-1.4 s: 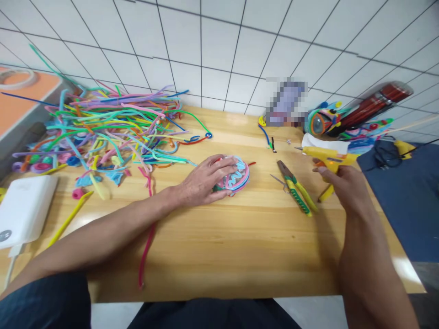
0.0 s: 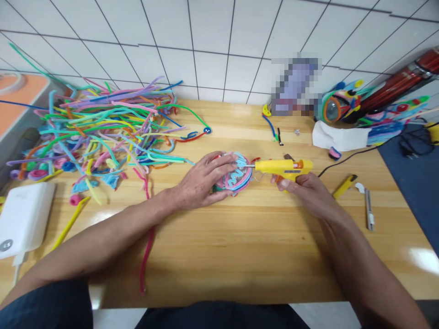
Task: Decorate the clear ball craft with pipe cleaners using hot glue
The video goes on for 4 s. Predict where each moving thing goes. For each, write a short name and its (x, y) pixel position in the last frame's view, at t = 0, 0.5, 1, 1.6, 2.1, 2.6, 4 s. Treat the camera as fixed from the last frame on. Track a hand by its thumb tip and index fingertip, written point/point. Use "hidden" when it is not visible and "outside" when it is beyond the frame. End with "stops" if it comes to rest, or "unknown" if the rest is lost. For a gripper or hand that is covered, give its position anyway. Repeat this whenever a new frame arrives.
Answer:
yellow hot glue gun: (284, 169) (283, 168) (283, 169) (283, 169) (367, 148) (335, 159) (332, 161)
right hand: (276, 181)/(282, 190) (275, 180)/(280, 188) (275, 180)/(276, 186) (276, 180)/(281, 190) (346, 156)/(344, 156) (332, 165)/(341, 161) (246, 185)/(240, 166)

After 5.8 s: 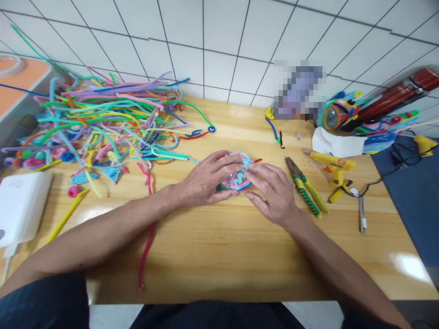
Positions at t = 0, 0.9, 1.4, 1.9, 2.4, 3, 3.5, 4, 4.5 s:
clear ball craft decorated with pipe cleaners: (238, 173) (239, 174) (239, 174) (238, 175) (239, 178) (240, 178) (239, 180) (233, 185) (233, 185)
left hand: (236, 193)/(247, 169) (236, 180)/(241, 173) (237, 180)/(242, 176) (235, 178)/(241, 175) (230, 187)/(237, 184) (228, 191)/(239, 189) (230, 191)/(238, 182) (222, 167)/(228, 149) outside
right hand: (245, 193)/(239, 175) (243, 196)/(238, 179) (245, 194)/(239, 180) (244, 194)/(241, 180) (242, 200)/(237, 190) (247, 206)/(246, 193) (252, 196)/(255, 179) (284, 196)/(280, 184) outside

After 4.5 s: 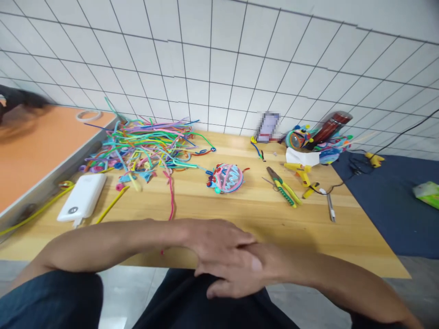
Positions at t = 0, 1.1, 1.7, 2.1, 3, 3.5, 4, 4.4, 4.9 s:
clear ball craft decorated with pipe cleaners: (227, 178) (232, 166) (230, 167) (231, 167) (232, 168) stops
yellow hot glue gun: (301, 170) (301, 170) (301, 170) (301, 170) (301, 170) (300, 169) (285, 171) (268, 175) (267, 176)
left hand: (261, 265)/(257, 246) (224, 170)/(223, 164) (229, 173)/(223, 166) (230, 175)/(222, 166) (233, 179)/(224, 166) (235, 180)/(225, 166) (235, 179)/(227, 164) stops
right hand: (208, 285)/(205, 270) (245, 173)/(244, 172) (243, 176)/(242, 177) (243, 177)/(243, 178) (304, 178)/(309, 182) (297, 174)/(306, 172) unknown

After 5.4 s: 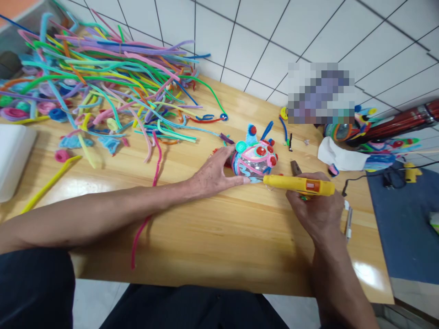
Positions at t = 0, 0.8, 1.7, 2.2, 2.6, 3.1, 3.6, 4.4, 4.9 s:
yellow hot glue gun: (300, 186) (303, 186) (305, 188) (301, 186) (299, 184) (299, 181) (295, 178) (300, 177) (299, 177)
right hand: (293, 187)/(295, 180) (295, 188)/(296, 181) (295, 188)/(297, 183) (291, 188)/(293, 181) (289, 186)/(291, 180) (286, 184)/(289, 178) (285, 182)/(284, 180) (286, 182)/(289, 183) (284, 182)/(285, 181)

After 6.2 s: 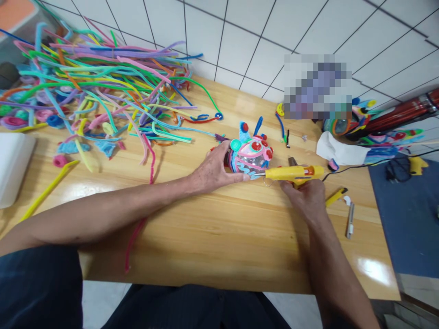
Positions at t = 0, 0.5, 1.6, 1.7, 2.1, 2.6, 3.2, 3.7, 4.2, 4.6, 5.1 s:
yellow hot glue gun: (295, 173) (295, 173) (298, 181) stops
right hand: (282, 179)/(283, 179) (281, 179)/(282, 177) (288, 182)/(289, 176) (288, 182)/(289, 176) stops

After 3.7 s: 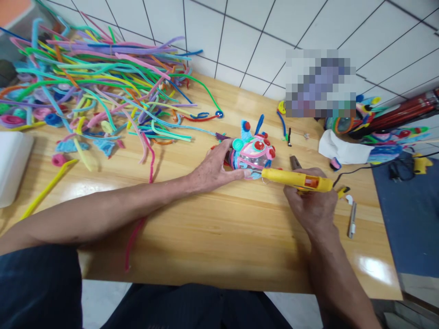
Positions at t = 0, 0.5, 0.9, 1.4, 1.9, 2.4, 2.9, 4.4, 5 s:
yellow hot glue gun: (298, 181) (301, 180) (301, 179) (299, 179) (297, 179) (298, 179) (299, 178) (297, 173) (305, 172)
right hand: (290, 182)/(290, 175) (291, 182)/(292, 176) (291, 182)/(291, 175) (292, 183)/(291, 176) (290, 183)/(291, 176) (291, 183)/(291, 177) (291, 183)/(292, 175) (285, 180)/(285, 186) (292, 180)/(293, 184)

